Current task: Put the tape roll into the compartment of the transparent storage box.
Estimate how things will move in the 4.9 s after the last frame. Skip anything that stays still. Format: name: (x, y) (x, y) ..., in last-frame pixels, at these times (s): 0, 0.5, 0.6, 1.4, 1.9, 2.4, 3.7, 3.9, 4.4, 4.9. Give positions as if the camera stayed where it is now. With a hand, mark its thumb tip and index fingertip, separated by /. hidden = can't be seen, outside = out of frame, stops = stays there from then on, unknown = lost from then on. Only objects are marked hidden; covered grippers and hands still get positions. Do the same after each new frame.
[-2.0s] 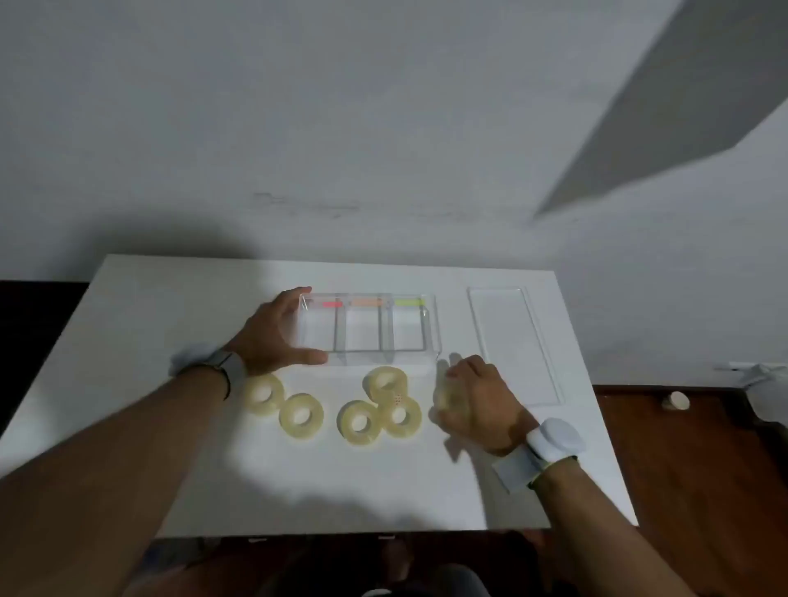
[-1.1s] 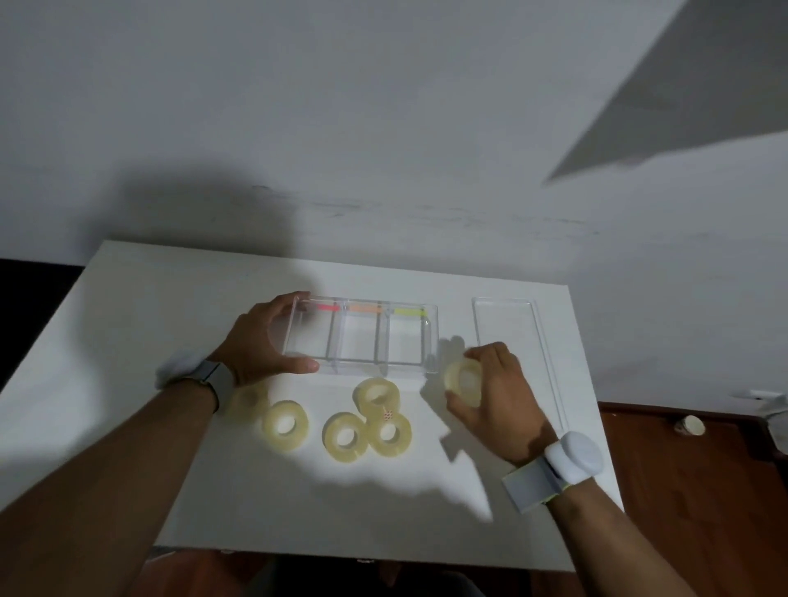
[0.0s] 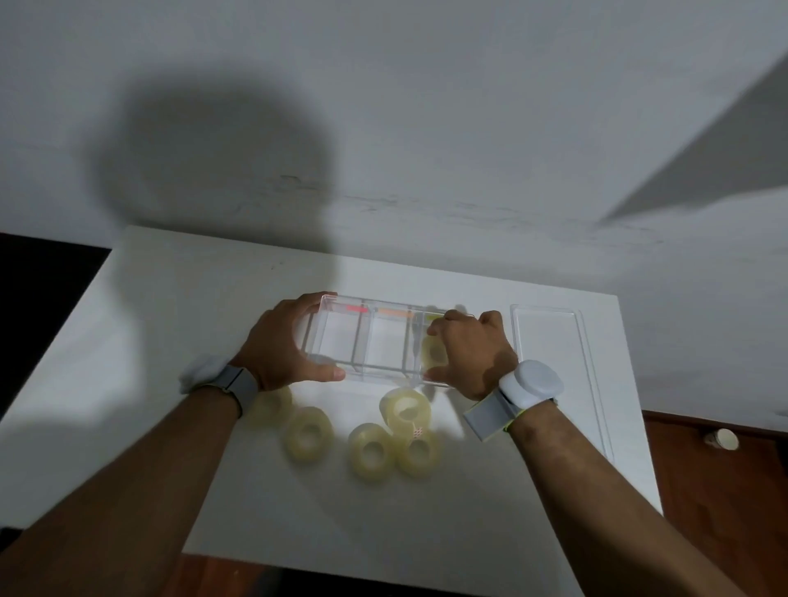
yellowish tape roll: (406, 411) (406, 411) (406, 411) (408, 412) (466, 311) (441, 340) (440, 349) stops
yellowish tape roll: (416, 452) (416, 452) (416, 452) (416, 452) (416, 452) (416, 452) (416, 452) (416, 452) (416, 455) (418, 339)
right hand: (421, 372)/(430, 333) (428, 362)/(436, 344) (414, 395)/(421, 376) (404, 428)/(408, 415) (456, 339)/(470, 328) (435, 368)/(443, 362) (422, 380)/(430, 323) (409, 451)/(412, 398) (415, 487)/(404, 432) (406, 369)/(415, 318)

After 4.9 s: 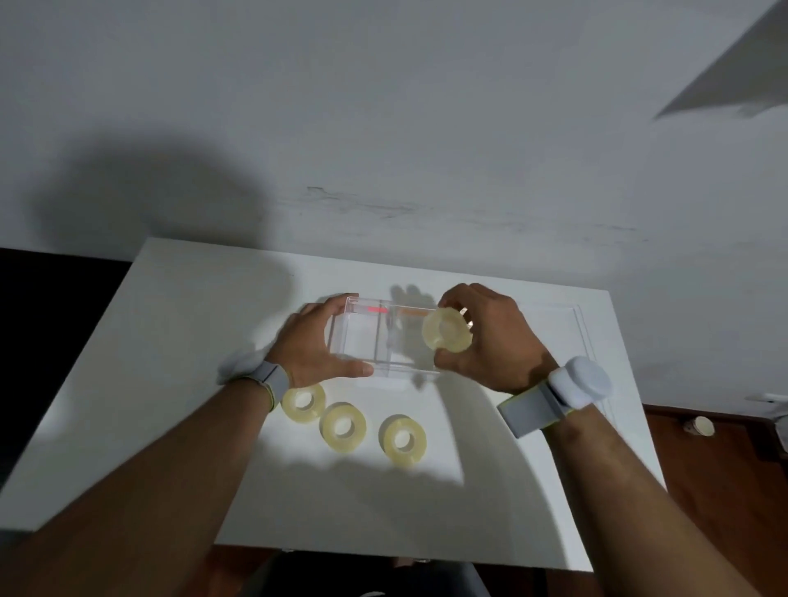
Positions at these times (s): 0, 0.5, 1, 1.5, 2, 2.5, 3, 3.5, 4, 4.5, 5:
yellowish tape roll: (446, 331) (409, 338) (406, 343) (403, 341) (403, 341) (403, 341) hidden hidden hidden hidden hidden
yellowish tape roll: (404, 439) (404, 439) (404, 439) (404, 439) (400, 442) (402, 392) (411, 337) stops
left hand: (372, 370)/(356, 294) (357, 379)/(351, 300) (356, 378)/(350, 301) (355, 377)/(348, 301) (356, 377)/(347, 301) (357, 377)/(351, 302) (357, 377)/(349, 302) (356, 377)/(349, 303) (356, 377)/(348, 303) (354, 378)/(350, 300) (335, 372)/(344, 301)
right hand: (437, 358)/(443, 312) (405, 355)/(404, 316) (401, 358)/(400, 323) (400, 351)/(403, 324) (403, 473)/(383, 423) (405, 425)/(384, 377) (406, 353)/(402, 315) (401, 356)/(399, 319) (398, 359)/(400, 329) (396, 343)/(397, 297) (334, 467)/(332, 397)

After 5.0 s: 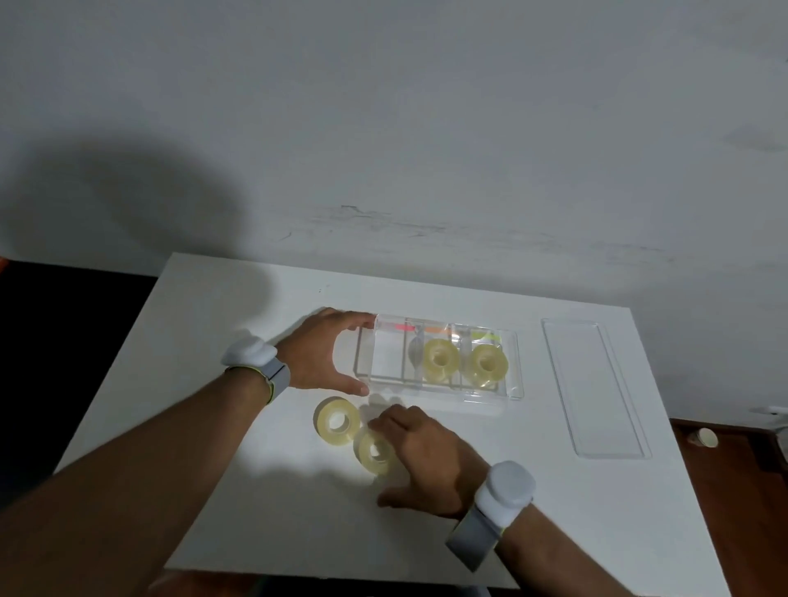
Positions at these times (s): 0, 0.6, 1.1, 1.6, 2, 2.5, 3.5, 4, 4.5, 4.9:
yellowish tape roll: (376, 449) (411, 407) (394, 346) (389, 353) (385, 352) (385, 352) hidden hidden hidden hidden
yellowish tape roll: (337, 421) (337, 421) (337, 421) (337, 421) (337, 421) (340, 426) (394, 344) (390, 347) stops
right hand: (375, 491)/(369, 418) (407, 432)/(404, 378) (385, 361)/(390, 320) (388, 366)/(385, 331) (381, 350)/(387, 319) (340, 463)/(346, 434) (388, 361)/(397, 327) (379, 367)/(384, 329) (380, 367)/(386, 327) (455, 353)/(460, 331)

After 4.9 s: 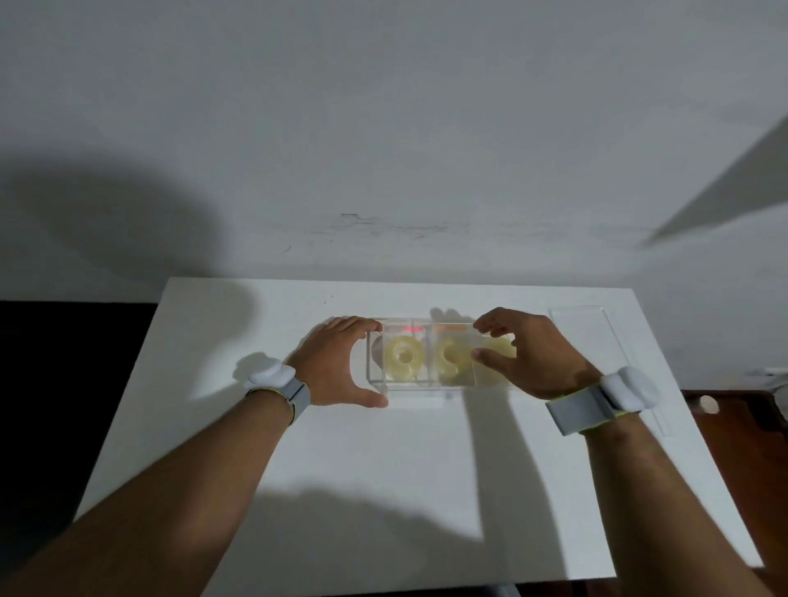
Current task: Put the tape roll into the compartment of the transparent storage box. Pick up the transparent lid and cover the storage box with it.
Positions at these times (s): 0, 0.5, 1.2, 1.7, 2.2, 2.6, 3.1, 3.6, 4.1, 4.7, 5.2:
transparent rectangular lid: (606, 359) (606, 359) (606, 359) (606, 359) (612, 375) (612, 360) (563, 369) (536, 358) (509, 358) (481, 338) (482, 341)
left hand: (388, 402)/(381, 328) (387, 315)/(391, 289) (573, 291)/(561, 277) (561, 307)/(546, 301) (566, 303)/(552, 303) (562, 283)/(548, 289) (504, 278)/(491, 285) (496, 338)/(473, 309) (455, 370)/(462, 346) (435, 314)/(457, 305) (430, 302)/(439, 298)
right hand: (472, 353)/(474, 330) (553, 352)/(552, 344) (665, 365)/(667, 360) (642, 391)/(657, 393) (651, 391)/(659, 396) (652, 378)/(666, 383) (596, 382)/(610, 391) (576, 380)/(588, 395) (530, 390)/(545, 395) (555, 280)/(549, 281) (546, 317)/(526, 318)

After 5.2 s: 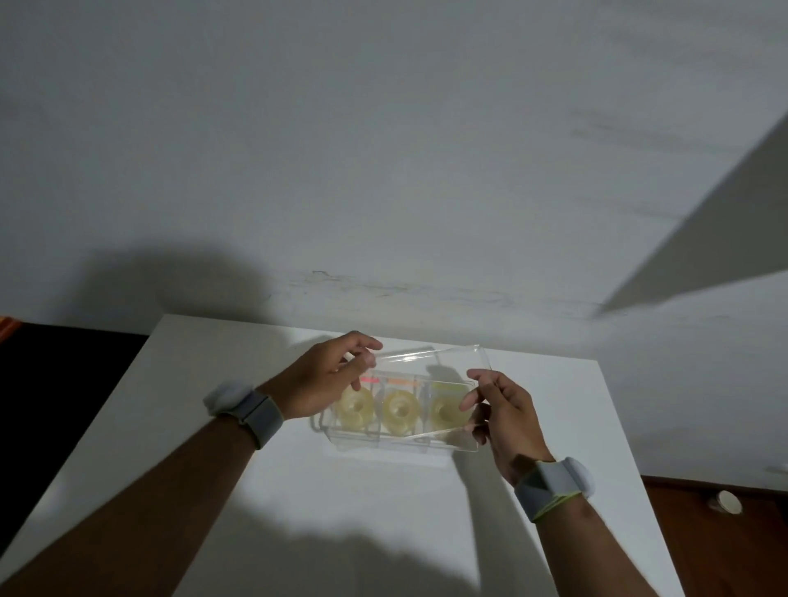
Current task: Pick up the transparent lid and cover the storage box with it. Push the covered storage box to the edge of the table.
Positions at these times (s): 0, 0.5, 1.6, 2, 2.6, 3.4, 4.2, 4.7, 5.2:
transparent rectangular lid: (415, 396) (413, 406) (402, 378) (408, 366) (406, 370) (405, 398) (407, 402) stops
left hand: (371, 354)/(382, 352) (342, 423)/(377, 384) (356, 393)/(367, 387) (358, 350)/(333, 298) (351, 349)/(322, 311) (352, 380)/(329, 355) (356, 382)/(336, 360) stops
right hand: (484, 379)/(465, 378) (489, 408)/(471, 401) (461, 381)/(467, 387) (469, 361)/(489, 324) (465, 364)/(495, 326) (457, 389)/(482, 362) (457, 393)/(482, 372) (458, 397)/(479, 378) (464, 397)/(477, 379)

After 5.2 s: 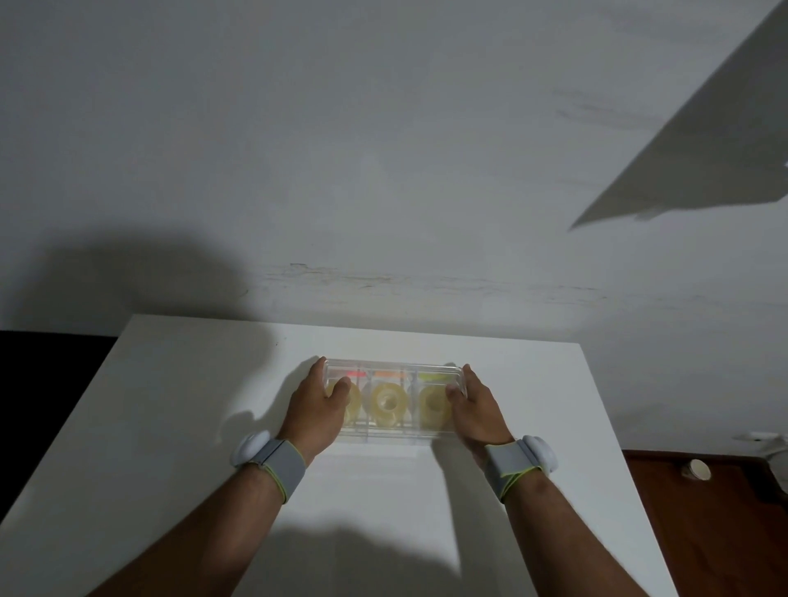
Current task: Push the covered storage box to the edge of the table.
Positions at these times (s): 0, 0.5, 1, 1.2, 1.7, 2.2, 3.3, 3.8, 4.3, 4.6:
left hand: (343, 377)/(325, 356) (343, 380)/(327, 356) (360, 384)/(330, 349) (358, 447)/(340, 350) (343, 452)/(341, 358) (344, 439)/(336, 358) (451, 383)/(443, 372) (460, 420)/(454, 367) (458, 435)/(451, 373) (391, 422)/(380, 352)
right hand: (451, 386)/(464, 367) (457, 397)/(454, 371) (435, 434)/(458, 368) (447, 464)/(458, 373) (448, 462)/(452, 376) (444, 465)/(455, 371) (461, 379)/(453, 388) (470, 405)/(469, 381) (458, 436)/(464, 380) (426, 438)/(443, 361)

